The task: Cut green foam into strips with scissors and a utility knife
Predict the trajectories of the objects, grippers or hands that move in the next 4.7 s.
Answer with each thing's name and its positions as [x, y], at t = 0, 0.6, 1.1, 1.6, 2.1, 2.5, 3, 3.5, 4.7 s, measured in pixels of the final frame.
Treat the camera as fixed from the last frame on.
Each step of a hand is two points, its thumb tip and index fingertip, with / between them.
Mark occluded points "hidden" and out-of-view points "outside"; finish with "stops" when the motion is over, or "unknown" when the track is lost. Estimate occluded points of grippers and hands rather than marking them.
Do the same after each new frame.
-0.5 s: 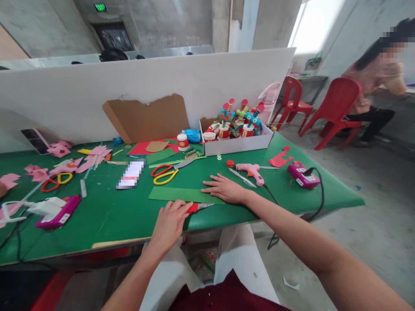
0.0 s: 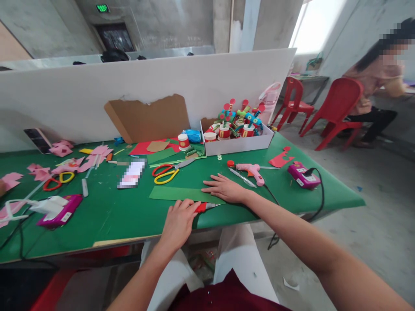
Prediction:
red utility knife: [204, 206] [201, 206] [196, 166] [189, 165] stops
green foam strips: [185, 194] [185, 194] [185, 194] [181, 196] [168, 171] [165, 164] [173, 170] [175, 171] [170, 144]
left hand: [193, 212]/[200, 204] [190, 208]/[199, 201] [192, 172]/[197, 164] [171, 187]/[179, 185] [176, 179]/[169, 176] [180, 154]/[183, 157] [188, 163]/[189, 167] [189, 168]/[190, 167] [157, 148]/[156, 148]
right hand: [211, 194]/[202, 191] [211, 194]/[201, 191] [232, 211]/[224, 213] [283, 287]/[283, 292] [196, 134]/[193, 139] [184, 153]/[184, 151] [189, 148]/[190, 150] [191, 148]/[195, 148] [209, 141]/[212, 141]

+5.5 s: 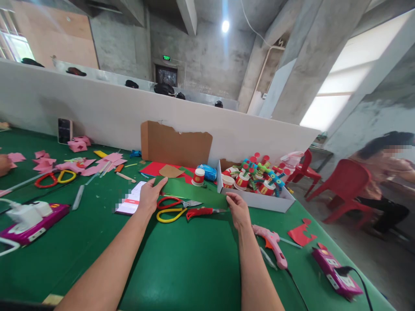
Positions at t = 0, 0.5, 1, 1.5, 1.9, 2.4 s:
green foam strips: [195, 193] [198, 194] [198, 195] [192, 192] [192, 192] [188, 202]
left hand: [168, 177]/[166, 178] [176, 181]/[173, 182] [177, 182]/[173, 183] [171, 179]/[168, 179] [178, 185]/[177, 183] [183, 191]/[180, 189]
right hand: [225, 196]/[226, 193] [230, 197]/[232, 193] [230, 197]/[232, 194] [223, 200]/[226, 191] [218, 197]/[219, 190] [197, 211]/[195, 204]

